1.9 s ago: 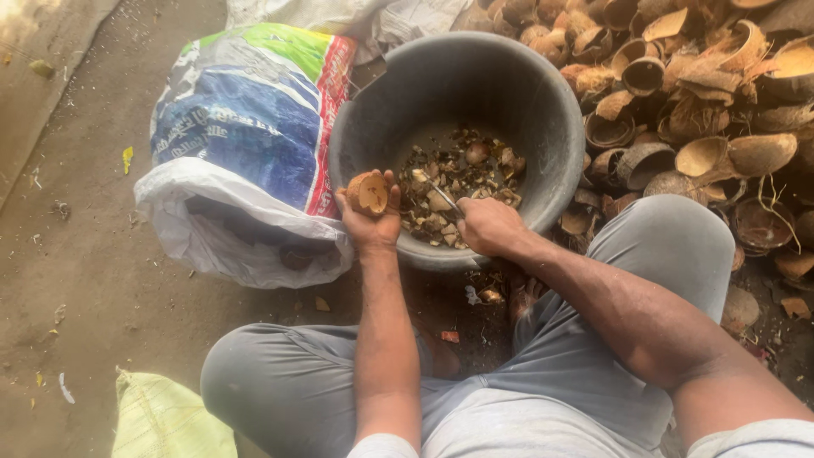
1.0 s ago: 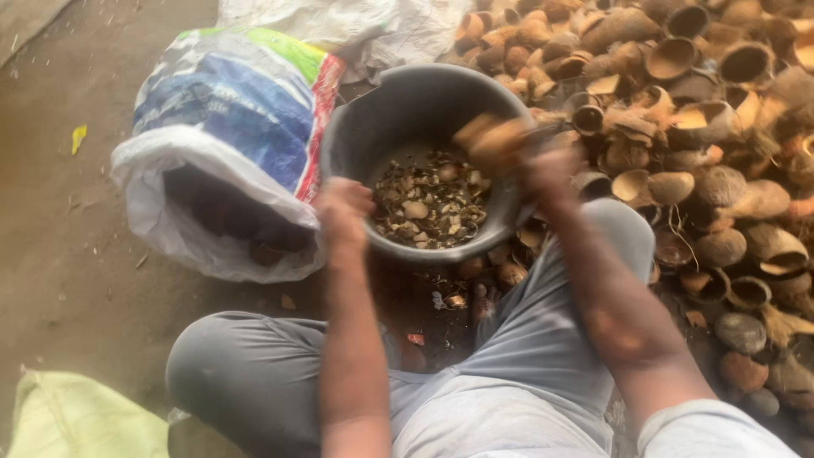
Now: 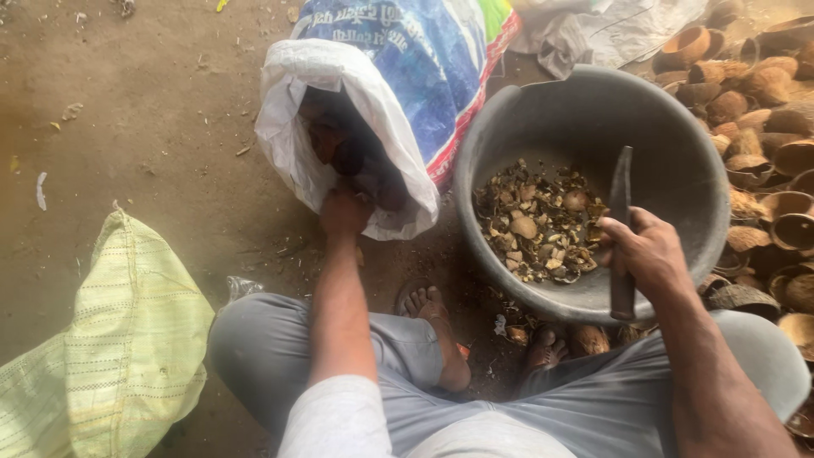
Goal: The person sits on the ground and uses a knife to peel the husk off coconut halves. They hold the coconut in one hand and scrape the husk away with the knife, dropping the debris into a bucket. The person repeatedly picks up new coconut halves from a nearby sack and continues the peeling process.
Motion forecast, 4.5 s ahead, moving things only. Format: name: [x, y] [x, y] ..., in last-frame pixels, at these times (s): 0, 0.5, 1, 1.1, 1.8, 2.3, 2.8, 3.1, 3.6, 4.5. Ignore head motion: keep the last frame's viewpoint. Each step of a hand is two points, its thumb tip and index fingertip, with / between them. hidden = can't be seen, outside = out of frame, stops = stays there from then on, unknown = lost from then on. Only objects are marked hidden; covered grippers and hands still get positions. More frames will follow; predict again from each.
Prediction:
knife: [621, 232] [582, 244] [567, 274] [576, 274] [556, 278] [540, 276] [544, 283] [542, 284] [534, 284] [535, 290]
coconut shell half: hidden [492, 234] [559, 240] [536, 224] [525, 221] [519, 223] [526, 232] [523, 231] [510, 219] [517, 232]
left hand: [367, 196]/[346, 181] [481, 270]/[476, 206] [532, 212]/[565, 211] [509, 199]/[539, 199] [514, 202]/[529, 191] [518, 200]/[519, 198] [522, 208]/[534, 209] [526, 210]/[533, 215] [515, 204]/[518, 202] [500, 210]/[525, 203]
right hand: [607, 220]/[605, 222] [574, 243]/[574, 223] [559, 259]/[560, 248] [577, 266]/[583, 251] [591, 304]/[568, 270] [561, 297]/[552, 265] [562, 306]/[552, 283] [563, 304]/[552, 281] [545, 306]/[536, 282] [554, 313]/[543, 285]

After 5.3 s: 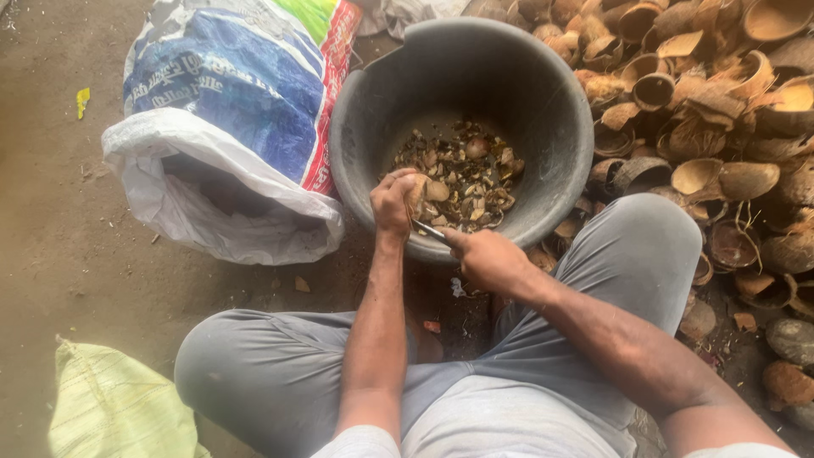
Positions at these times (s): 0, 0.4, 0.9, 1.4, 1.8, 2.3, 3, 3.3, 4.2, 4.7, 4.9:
left hand: [407, 180]/[415, 172] [384, 172]/[402, 161] [375, 180]/[407, 173] [385, 181]/[404, 171] [391, 180]/[409, 170] [402, 179]/[408, 173] [374, 172]/[399, 164] [383, 177]/[400, 166] [387, 176]/[394, 173] [387, 174]/[402, 163] [406, 181]/[410, 171]
right hand: [463, 249]/[441, 234] [448, 239]/[439, 220] [464, 244]/[450, 226] [471, 244]/[449, 229] [469, 245]/[449, 228] [459, 246]/[442, 229] [470, 240]/[456, 220] [483, 243]/[461, 223] [440, 237]/[431, 224] [462, 244]/[450, 228] [470, 246]/[453, 224]

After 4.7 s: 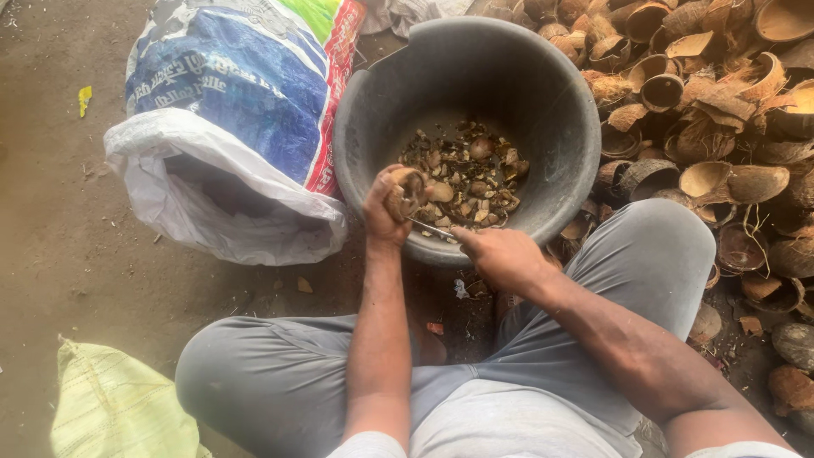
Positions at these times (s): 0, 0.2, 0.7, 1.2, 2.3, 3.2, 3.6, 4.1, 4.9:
left hand: [392, 176]/[406, 165] [411, 183]/[415, 172] [372, 177]/[385, 174] [375, 179]/[401, 171] [417, 182]/[421, 176] [372, 179]/[400, 172] [368, 175]/[396, 169] [386, 180]/[403, 169] [376, 177]/[387, 174]
right hand: [468, 246]/[455, 230] [476, 249]/[459, 226] [462, 248]/[444, 221] [472, 250]/[453, 231] [469, 241]/[455, 228] [457, 254]/[446, 236] [461, 243]/[448, 227] [483, 250]/[460, 226] [447, 249]/[437, 233]

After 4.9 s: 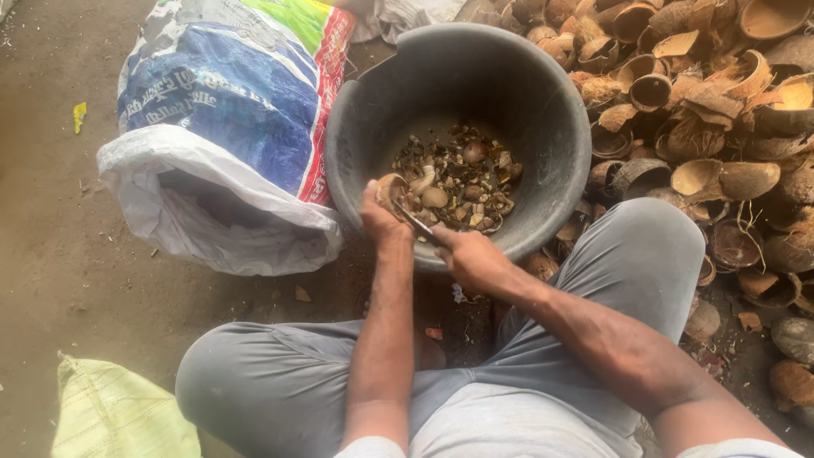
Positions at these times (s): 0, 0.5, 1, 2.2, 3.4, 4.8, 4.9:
knife: [426, 230] [451, 212] [438, 220] [437, 231] [430, 237] [444, 228] [438, 234]
coconut shell half: [393, 195] [416, 203] [413, 204] [404, 205] [395, 204] [404, 196] [401, 198]
left hand: [370, 181]/[382, 177] [400, 193]/[401, 169] [389, 187]/[403, 174] [387, 185]/[397, 176] [379, 181]/[389, 181] [375, 182]/[399, 170] [379, 183]/[401, 173]
right hand: [443, 250]/[433, 234] [438, 222]/[449, 198] [440, 232]/[436, 190] [453, 243]/[447, 228] [448, 250]/[435, 236] [464, 242]/[445, 216] [471, 252]/[443, 226]

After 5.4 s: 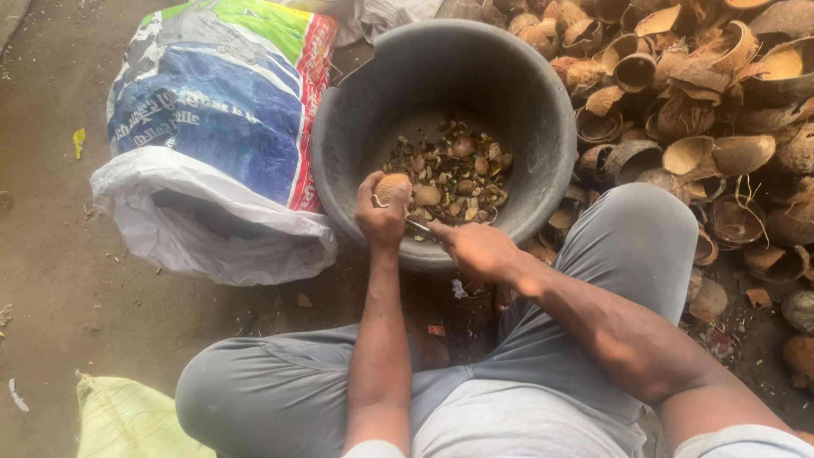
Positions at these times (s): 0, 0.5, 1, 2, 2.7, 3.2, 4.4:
knife: [427, 230] [432, 209] [424, 235] [419, 241] [417, 243] [426, 243] [422, 236]
coconut shell half: [392, 191] [391, 198] [384, 206] [390, 200] [397, 206] [392, 201] [379, 203]
left hand: [400, 181]/[385, 169] [363, 180]/[377, 171] [360, 189]/[376, 175] [382, 182]/[380, 179] [369, 190]/[386, 177] [371, 189]/[379, 182] [351, 188]/[366, 178]
right hand: [458, 241]/[431, 218] [447, 223]/[428, 211] [456, 253]/[429, 231] [426, 252]/[415, 233] [438, 256]/[420, 233] [425, 248]/[414, 226] [430, 251]/[411, 218]

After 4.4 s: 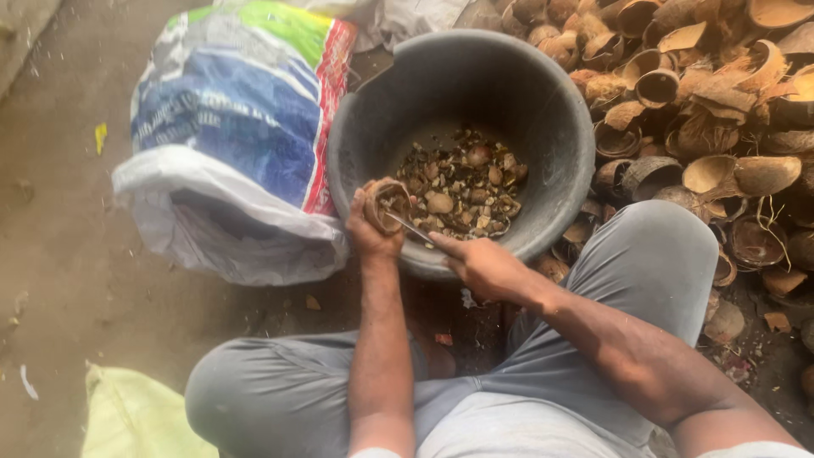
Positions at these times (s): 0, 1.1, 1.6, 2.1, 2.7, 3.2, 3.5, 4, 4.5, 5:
knife: [429, 239] [421, 244] [431, 243] [431, 247] [433, 251] [491, 172] [481, 176] [460, 177] [437, 178] [487, 205]
coconut shell half: [387, 205] [396, 208] [400, 204] [399, 207] [393, 205] [371, 183] [380, 183] [527, 132] hidden hidden
left hand: [359, 190]/[373, 179] [369, 197]/[380, 186] [371, 190]/[387, 181] [367, 198]/[387, 184] [365, 193]/[376, 180] [373, 173]/[353, 163] [341, 179]/[366, 160] [545, 136]/[540, 127] [210, 263]/[208, 262] [309, 216]/[311, 213]
right hand: [436, 254]/[419, 220] [425, 255]/[417, 229] [428, 250]/[419, 222] [426, 250]/[416, 228] [426, 243]/[417, 225] [478, 180]/[486, 145] [473, 195]/[477, 164] [476, 201]/[476, 177] [439, 206]/[440, 204] [478, 215]/[477, 213]

